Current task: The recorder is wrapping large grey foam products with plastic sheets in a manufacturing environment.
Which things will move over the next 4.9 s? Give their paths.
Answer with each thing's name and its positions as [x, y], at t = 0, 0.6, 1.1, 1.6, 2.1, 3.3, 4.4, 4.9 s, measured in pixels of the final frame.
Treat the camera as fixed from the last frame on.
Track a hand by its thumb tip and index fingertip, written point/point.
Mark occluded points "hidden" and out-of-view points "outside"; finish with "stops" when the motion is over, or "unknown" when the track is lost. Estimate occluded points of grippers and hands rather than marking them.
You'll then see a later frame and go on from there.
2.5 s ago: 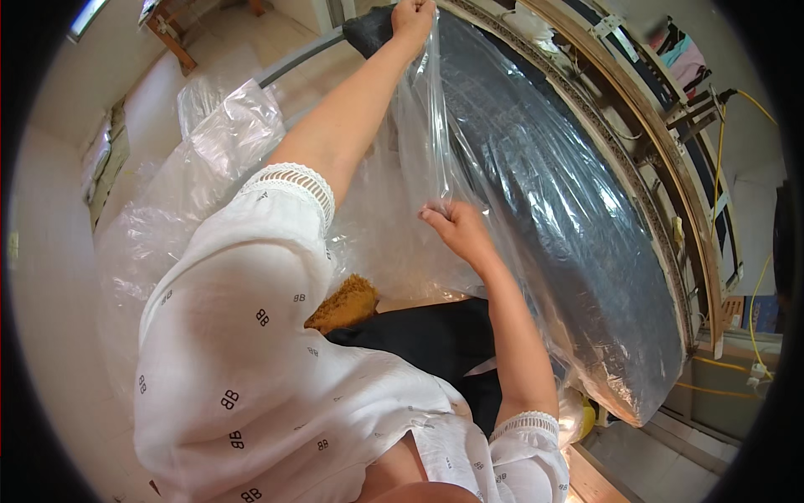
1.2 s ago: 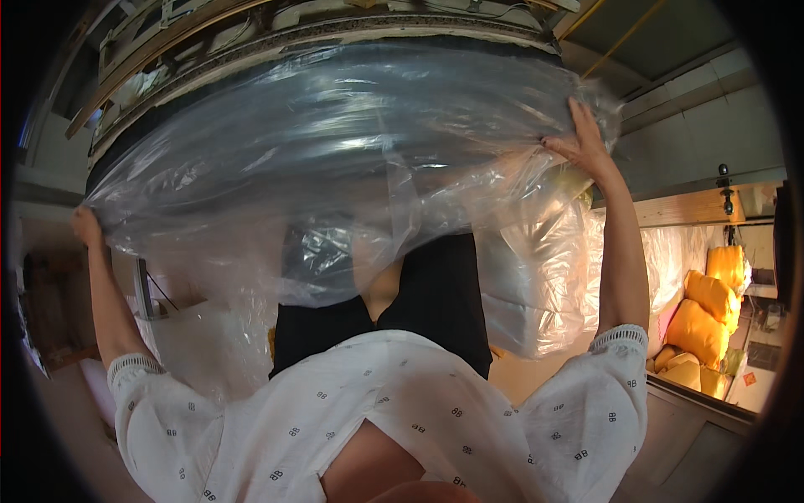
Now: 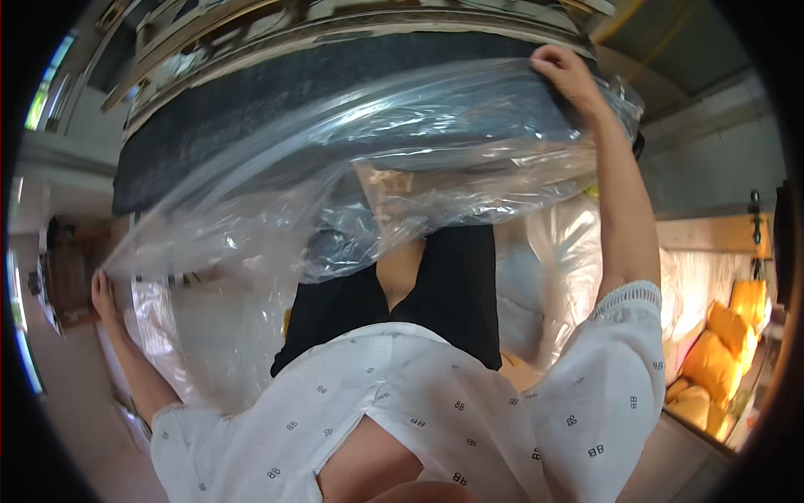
clear plastic sheet: [371, 170] [353, 145] [359, 132] [358, 131] [374, 136] [443, 135] [357, 180] [335, 132]
left hand: [98, 273]/[99, 268] [130, 125]/[131, 127] [142, 112]/[137, 118] [132, 125]/[136, 128] [115, 155]/[105, 150] [286, 90]/[280, 95] [168, 269]/[167, 264] [151, 121]/[153, 118]
right hand: [534, 66]/[533, 55] [578, 41]/[580, 43] [582, 39]/[598, 49] [601, 35]/[603, 48] [561, 122]/[562, 97] [653, 124]/[657, 119] [514, 77]/[523, 70] [539, 22]/[543, 26]

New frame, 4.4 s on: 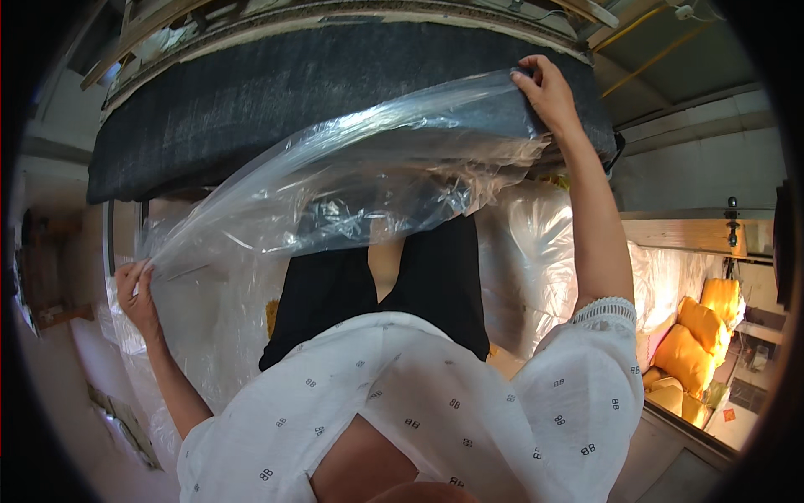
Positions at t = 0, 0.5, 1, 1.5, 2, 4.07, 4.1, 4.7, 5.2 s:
clear plastic sheet: [358, 170] [334, 119] [344, 101] [341, 106] [331, 119] [371, 143] [372, 143] [370, 166] [348, 117]
left hand: [146, 266]/[145, 260] [131, 101]/[133, 97] [172, 50]/[169, 53] [160, 62]/[157, 72] [131, 114]/[135, 116] [265, 107]/[254, 97] [265, 108]/[254, 96] [228, 174]/[221, 176] [211, 61]/[216, 60]
right hand: [517, 76]/[526, 71] [547, 27]/[550, 31] [531, 25]/[539, 27] [546, 28]/[562, 39] [517, 64]/[523, 65] [514, 94]/[519, 87] [514, 89]/[521, 87] [513, 76]/[516, 77] [521, 27]/[524, 28]

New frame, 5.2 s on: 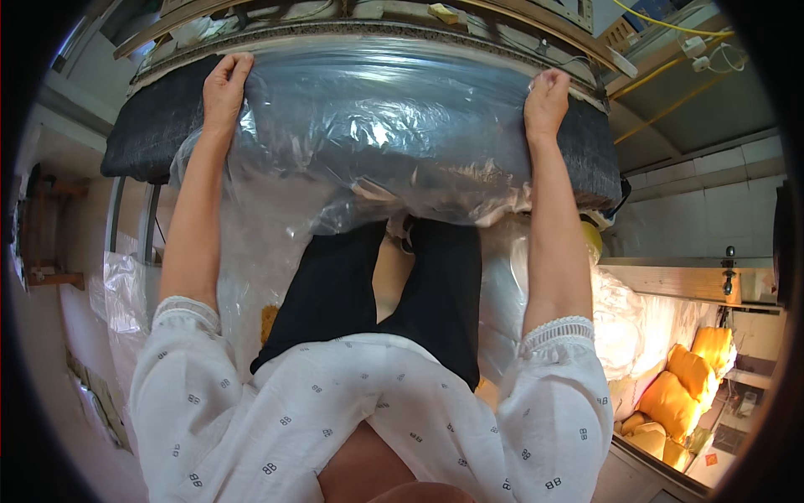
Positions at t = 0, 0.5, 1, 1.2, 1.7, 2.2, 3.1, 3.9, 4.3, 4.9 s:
clear plastic sheet: [371, 138] [380, 122] [386, 118] [380, 113] [369, 155] [376, 163] [383, 228] [400, 195] [399, 156] [389, 147]
left hand: [246, 59]/[251, 59] [277, 26]/[267, 35] [262, 28]/[249, 44] [255, 33]/[253, 39] [224, 111]/[221, 107] [431, 217]/[445, 208] [331, 175]/[346, 97] [119, 87]/[129, 81] [75, 171]/[77, 172] [118, 127]/[112, 121]
right hand: [544, 71]/[546, 72] [537, 63]/[551, 67] [556, 62]/[566, 74] [538, 62]/[544, 79] [513, 114]/[530, 113] [553, 134]/[559, 136] [551, 225]/[540, 215] [665, 263]/[665, 259] [602, 132]/[610, 136] [593, 129]/[606, 125]

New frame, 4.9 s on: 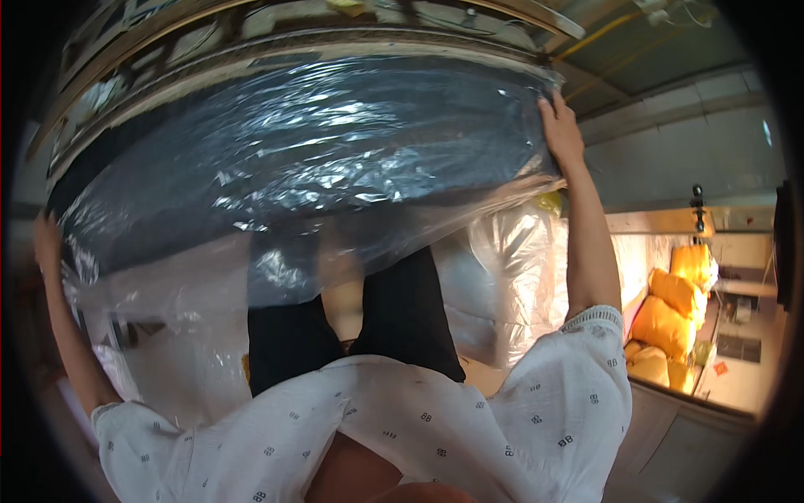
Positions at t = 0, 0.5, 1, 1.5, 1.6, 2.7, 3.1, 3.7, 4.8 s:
clear plastic sheet: [320, 170] [281, 169] [310, 159] stops
small yellow sponge block: [345, 5] [345, 5] [345, 2] [492, 31] [528, 47] [146, 74] hidden hidden [513, 49]
left hand: [49, 214]/[43, 209] [92, 174]/[75, 171] [92, 173]/[75, 170] [81, 182]/[68, 176] [81, 182]/[68, 176] [95, 164]/[80, 168] [89, 190]/[72, 190] [89, 175]/[74, 181] [82, 176]/[70, 181]
right hand: [544, 102]/[557, 93] [424, 25]/[426, 24] [359, 11]/[374, 12] [489, 47]/[496, 40] [523, 56]/[530, 52] [172, 62]/[175, 50] [69, 137]/[68, 130] [123, 86]/[124, 82] [515, 56]/[518, 47]

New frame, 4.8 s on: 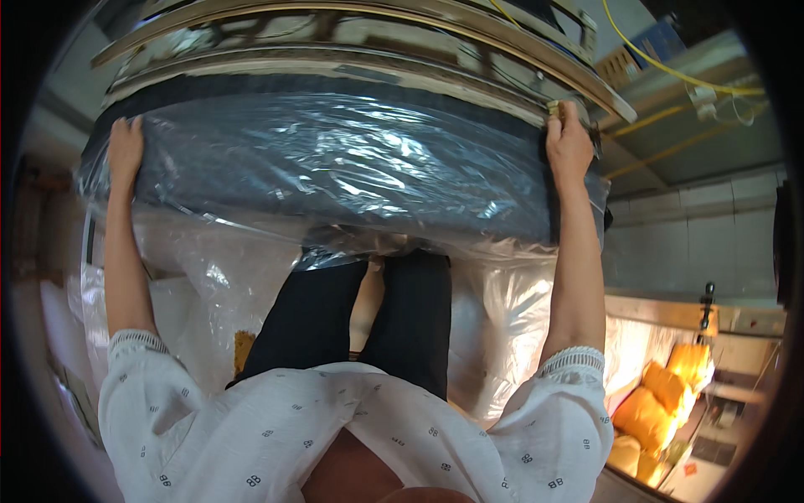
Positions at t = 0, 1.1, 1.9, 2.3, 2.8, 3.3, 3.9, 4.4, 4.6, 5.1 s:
clear plastic sheet: [345, 170] [345, 170] [391, 162] [388, 144] [320, 132] [320, 132] [320, 132] [334, 132] [328, 119] [319, 133]
clear plastic sheet: hidden [514, 322] [497, 321] [528, 357] [539, 392] [414, 339] [235, 301] [232, 286] [228, 284] [239, 285]
small yellow sponge block: [554, 109] hidden [405, 38] stops
left hand: [136, 120]/[122, 120] [143, 82]/[126, 86] [364, 73]/[335, 76] [375, 68]/[348, 65] [484, 401]/[497, 383] [133, 135]/[150, 134] [130, 254]/[120, 236] [123, 154]/[130, 152] [115, 154]/[120, 147] [120, 189]/[120, 189]
right hand: [556, 117]/[561, 108] [508, 339]/[508, 337] [500, 312]/[502, 317] [553, 369]/[549, 363] [542, 392]/[557, 391] [464, 418]/[453, 382] [279, 220]/[262, 172] [280, 215]/[273, 161] [273, 212]/[273, 150] [261, 174]/[260, 175]

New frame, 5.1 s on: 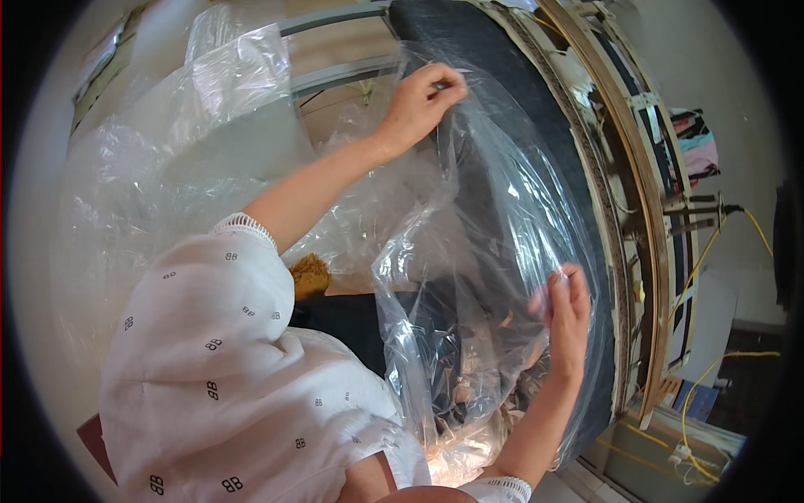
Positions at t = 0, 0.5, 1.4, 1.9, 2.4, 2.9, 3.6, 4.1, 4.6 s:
clear plastic sheet: [521, 226] [509, 207] [482, 247] [486, 249] [479, 222] [524, 267] [519, 263] [520, 258] [498, 242]
clear plastic sheet: [440, 289] [427, 277] [436, 342] [420, 333] [422, 329] [443, 344] [446, 327] [449, 322] [461, 348]
left hand: [462, 92]/[459, 90] [402, 57]/[406, 57] outside outside outside [522, 44]/[515, 44] [537, 43]/[528, 34] [532, 28]/[524, 27] outside
right hand: [554, 280]/[552, 278] [558, 304]/[558, 310] [519, 457]/[509, 453] [554, 422]/[550, 421] [562, 412]/[566, 411] [623, 431]/[625, 431] [625, 412]/[621, 421] [628, 424]/[627, 421] [579, 431]/[583, 435]

